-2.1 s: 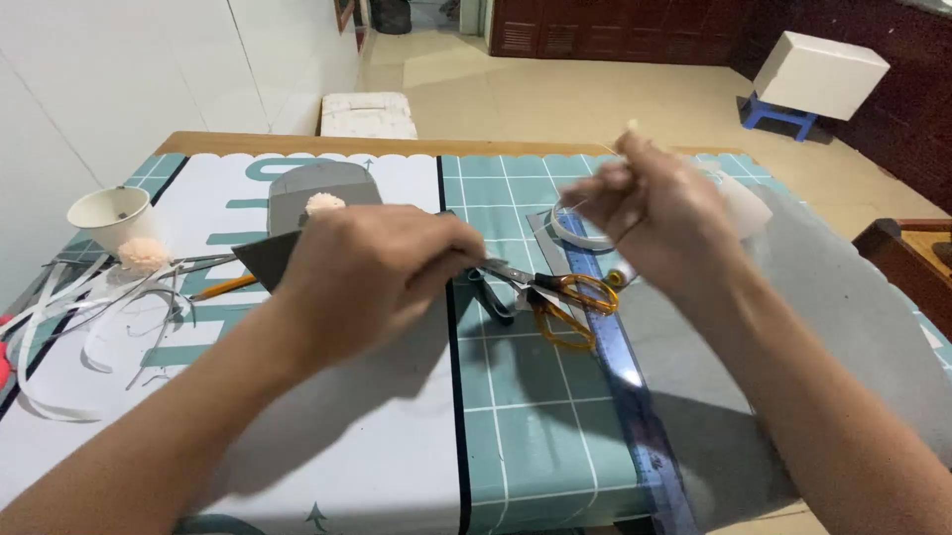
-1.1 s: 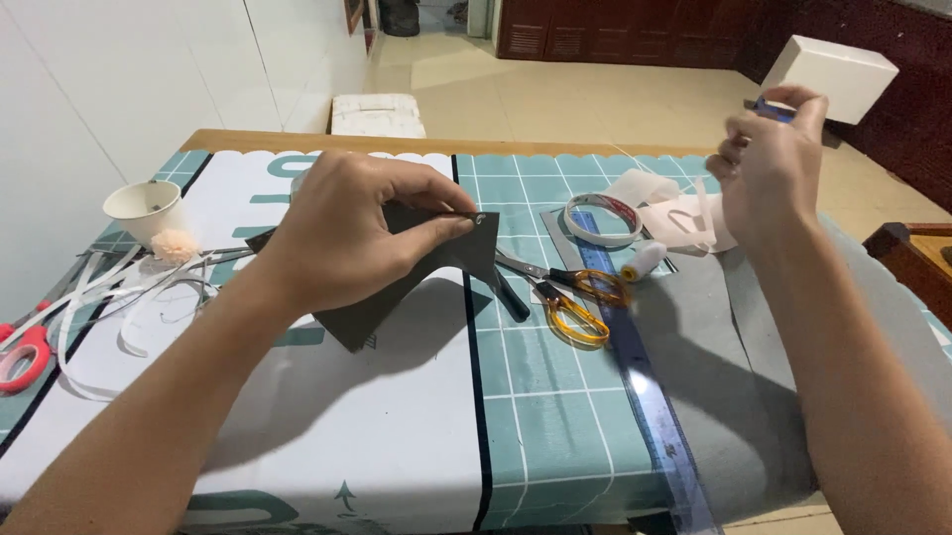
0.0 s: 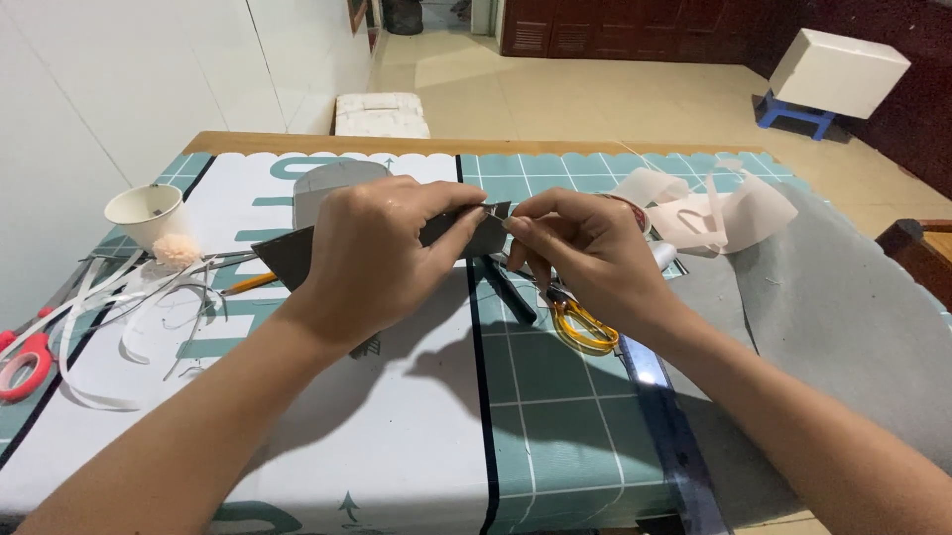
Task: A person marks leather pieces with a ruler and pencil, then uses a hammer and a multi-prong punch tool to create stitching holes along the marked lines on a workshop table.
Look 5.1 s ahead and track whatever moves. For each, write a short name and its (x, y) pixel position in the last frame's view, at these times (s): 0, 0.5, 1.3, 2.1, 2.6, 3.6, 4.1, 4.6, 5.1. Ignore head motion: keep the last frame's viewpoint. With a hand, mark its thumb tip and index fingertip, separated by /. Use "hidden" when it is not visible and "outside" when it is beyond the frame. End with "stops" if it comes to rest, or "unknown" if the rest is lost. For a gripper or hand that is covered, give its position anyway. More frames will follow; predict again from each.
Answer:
dark gray rectangular leather piece: (295, 259) (283, 257) (301, 253) (307, 256) (304, 255) (300, 250) (290, 245) stops
sewing needle with white thread: (498, 217) (488, 260) (501, 207) (545, 189) (506, 234) (670, 134) (734, 95) (765, 92) (679, 137)
left hand: (479, 213)/(482, 203) (465, 194)/(465, 197) (478, 207)/(479, 205) (494, 223)/(477, 240) (488, 231)/(490, 224) (479, 234)/(486, 237) (468, 238)/(471, 243) (463, 246)/(472, 251) (481, 234)/(485, 227)
right hand: (511, 223)/(509, 241) (496, 266)/(501, 285) (509, 228)/(495, 225) (534, 210)/(549, 233) (518, 244)/(514, 218) (546, 213)/(520, 219) (729, 104)/(718, 101) (764, 100)/(754, 97) (562, 196)/(572, 211)

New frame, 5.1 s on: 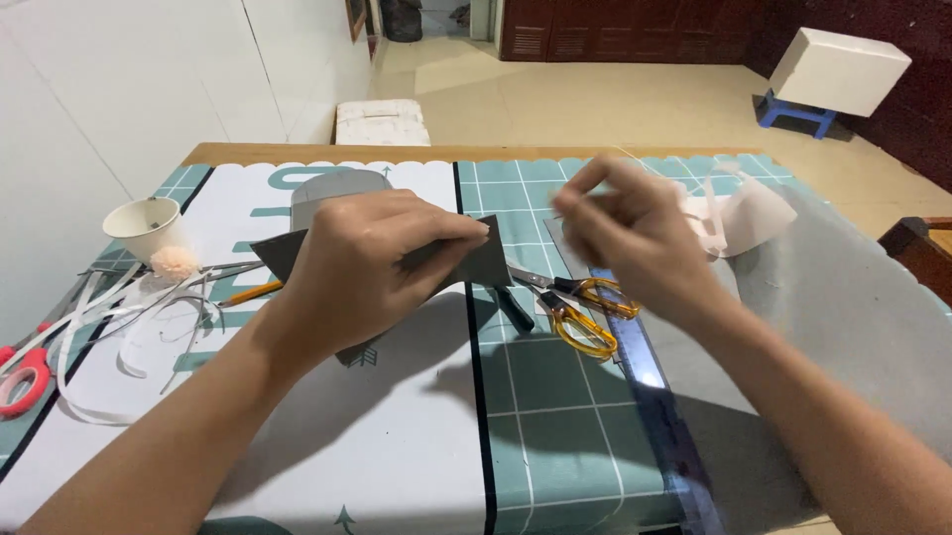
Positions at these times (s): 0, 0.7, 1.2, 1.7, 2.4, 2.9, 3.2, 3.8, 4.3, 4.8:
dark gray rectangular leather piece: (286, 256) (288, 261) (289, 261) (289, 261) (287, 258) (291, 260) (295, 261) (297, 256) (328, 250) (467, 310)
sewing needle with white thread: (674, 142) (502, 236) (503, 237) (506, 236) (506, 237) (508, 236) (506, 230) (502, 239) (509, 251) (516, 242)
left hand: (476, 244)/(480, 237) (483, 238)/(488, 235) (479, 235)/(488, 233) (485, 235)/(489, 231) (486, 239)/(491, 233) (492, 240)/(493, 240) (497, 236)/(491, 244) (484, 228)/(483, 236) (495, 244)/(494, 237) (506, 237)/(509, 239)
right hand: (558, 204)/(568, 218) (521, 248)/(493, 263) (521, 248)/(497, 266) (523, 248)/(497, 264) (524, 248)/(499, 266) (520, 247)/(504, 268) (525, 240)/(510, 266) (528, 252)/(524, 282) (517, 257)/(520, 243) (517, 262)/(505, 259)

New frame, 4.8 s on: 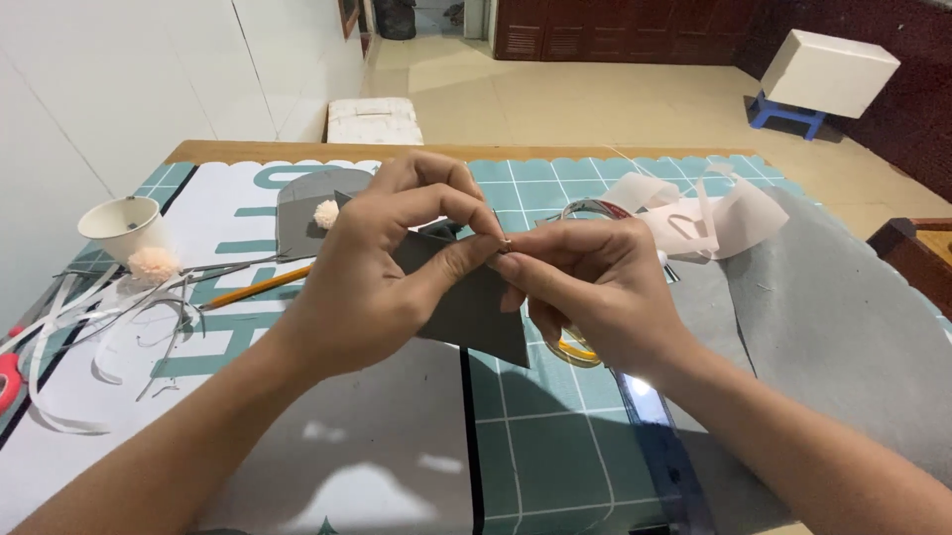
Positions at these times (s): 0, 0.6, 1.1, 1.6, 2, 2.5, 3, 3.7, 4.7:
dark gray rectangular leather piece: (454, 312) (464, 358) (465, 401) (458, 384) (458, 394) (461, 386) (463, 392) (420, 347) (414, 356)
sewing needle with white thread: (504, 242) (517, 273) (565, 288) (529, 254) (524, 251) (547, 238) (573, 253) hidden (547, 252)
left hand: (493, 237)/(496, 240) (509, 272)/(513, 281) (524, 298)/(524, 318) (499, 281)/(488, 301) (513, 282)/(498, 289) (499, 284)/(485, 294) (517, 289)/(501, 300) (492, 277)/(483, 275) (492, 283)/(497, 278)
right hand: (505, 263)/(494, 260) (542, 288)/(529, 296) (576, 314)/(570, 328) (541, 280)/(536, 302) (537, 271)/(529, 288) (526, 268)/(529, 290) (544, 268)/(549, 283) (533, 217)/(540, 232) (543, 265)/(554, 274)

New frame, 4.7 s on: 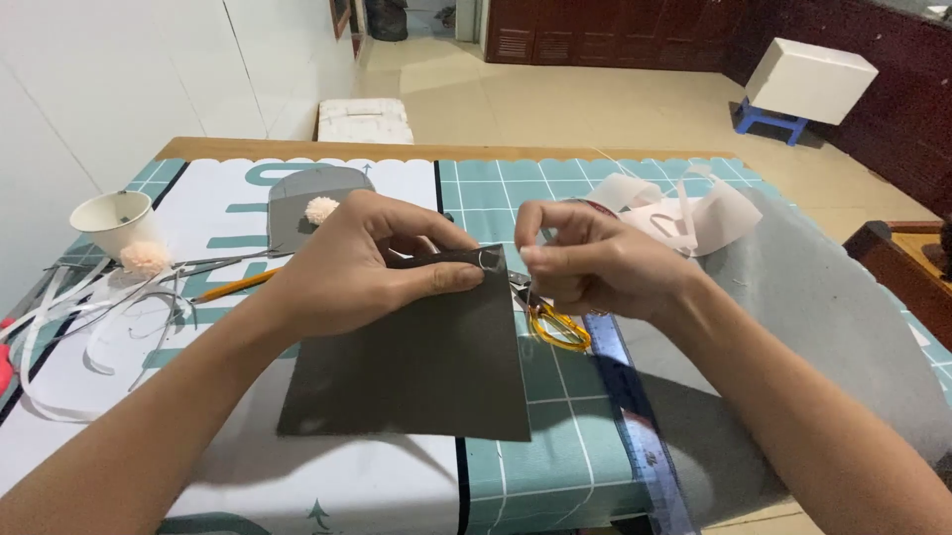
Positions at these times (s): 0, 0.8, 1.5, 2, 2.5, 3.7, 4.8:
dark gray rectangular leather piece: (405, 345) (394, 345) (369, 337) (376, 340) (385, 344) (385, 351) (434, 363)
sewing needle with white thread: (533, 245) (541, 195) (506, 227) (479, 252) (478, 246) (475, 250) (468, 242)
left hand: (480, 275)/(484, 271) (476, 273)/(476, 267) (450, 254)/(445, 256) (459, 259)/(453, 254) (470, 260)/(452, 252) (464, 257)/(465, 258) (469, 257)/(472, 261)
right hand: (529, 258)/(539, 266) (543, 206)/(549, 216) (578, 207)/(565, 180) (490, 254)/(498, 262) (490, 249)/(499, 270) (486, 250)/(503, 274) (480, 236)/(503, 272)

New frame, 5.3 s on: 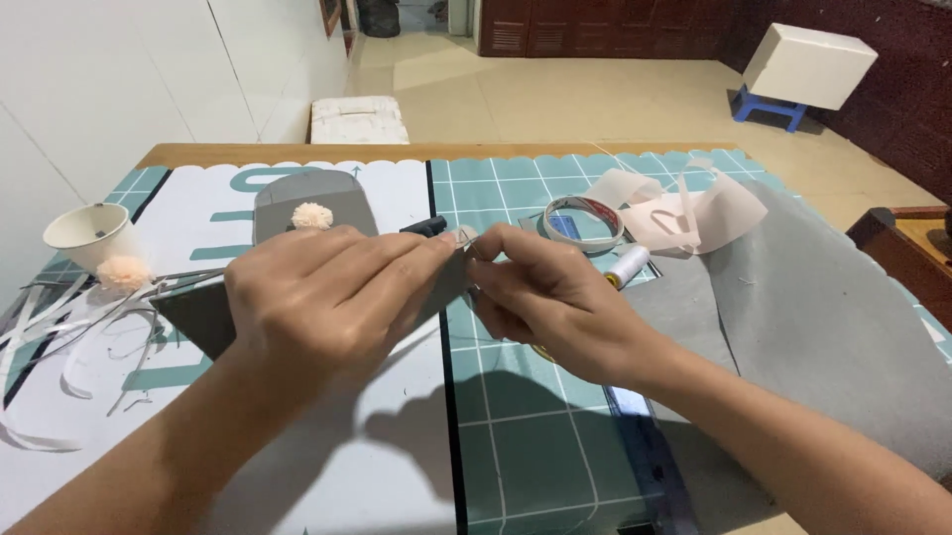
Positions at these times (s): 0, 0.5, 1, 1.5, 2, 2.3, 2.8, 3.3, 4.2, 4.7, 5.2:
dark gray rectangular leather piece: (208, 315) (216, 260) (389, 368) (334, 384) (383, 350) (384, 350) (383, 352) (396, 360) (426, 321) (376, 365) (377, 373)
sewing needle with white thread: (467, 247) (477, 245) (638, 91) (704, 91) (466, 261) (472, 264) (471, 267) (470, 265) (478, 222) (474, 251) (476, 256)
left hand: (452, 244)/(451, 239) (431, 221)/(436, 222) (436, 260)/(444, 261) (429, 279)/(440, 283) (462, 278)/(451, 282) (468, 273)/(452, 276) (469, 276)/(453, 279) (463, 278)/(460, 282) (439, 230)/(466, 222) (467, 276)/(448, 291) (460, 269)/(432, 309)
right hand: (481, 268)/(493, 294) (496, 257)/(492, 296) (640, 111)/(619, 139) (703, 92)/(674, 127) (491, 247)/(476, 280) (496, 264)/(484, 297) (491, 267)/(494, 302) (492, 270)/(494, 302) (497, 234)/(504, 284) (493, 246)/(476, 260) (486, 265)/(489, 282)

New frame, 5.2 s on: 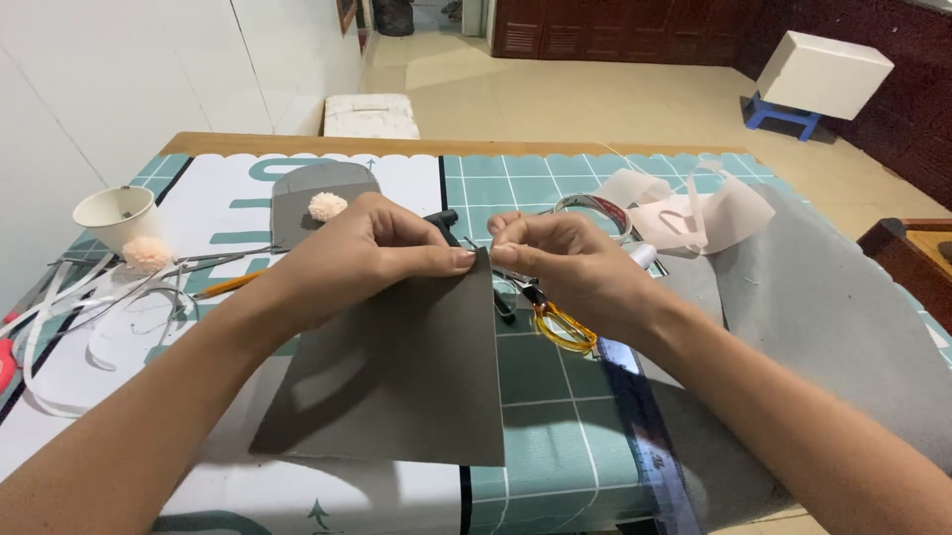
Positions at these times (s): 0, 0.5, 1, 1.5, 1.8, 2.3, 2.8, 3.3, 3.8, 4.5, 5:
dark gray rectangular leather piece: (390, 357) (396, 348) (391, 351) (378, 330) (378, 330) (374, 358) (329, 386) (412, 326) (420, 351) (416, 365) (411, 369)
sewing needle with white thread: (489, 247) (576, 192) (647, 147) (707, 109) (754, 113) (788, 115) (804, 106) (677, 156) (497, 226) (458, 278) (479, 258)
left hand: (473, 258)/(444, 296) (462, 256)/(454, 285) (448, 254)/(443, 271) (436, 236)/(423, 228) (436, 225)/(428, 224) (421, 204)/(428, 233) (449, 207)/(422, 250) (457, 230)/(461, 238) (466, 239)/(468, 235) (475, 234)/(467, 254) (464, 252)/(466, 260)
right hand: (499, 255)/(501, 272) (491, 242)/(482, 184) (595, 138)/(584, 154) (712, 112)/(709, 119) (745, 154)/(756, 121) (785, 159)/(793, 129) (799, 152)/(809, 123) (624, 123)/(614, 126) (514, 231)/(516, 247) (479, 281)/(471, 291) (496, 256)/(508, 279)

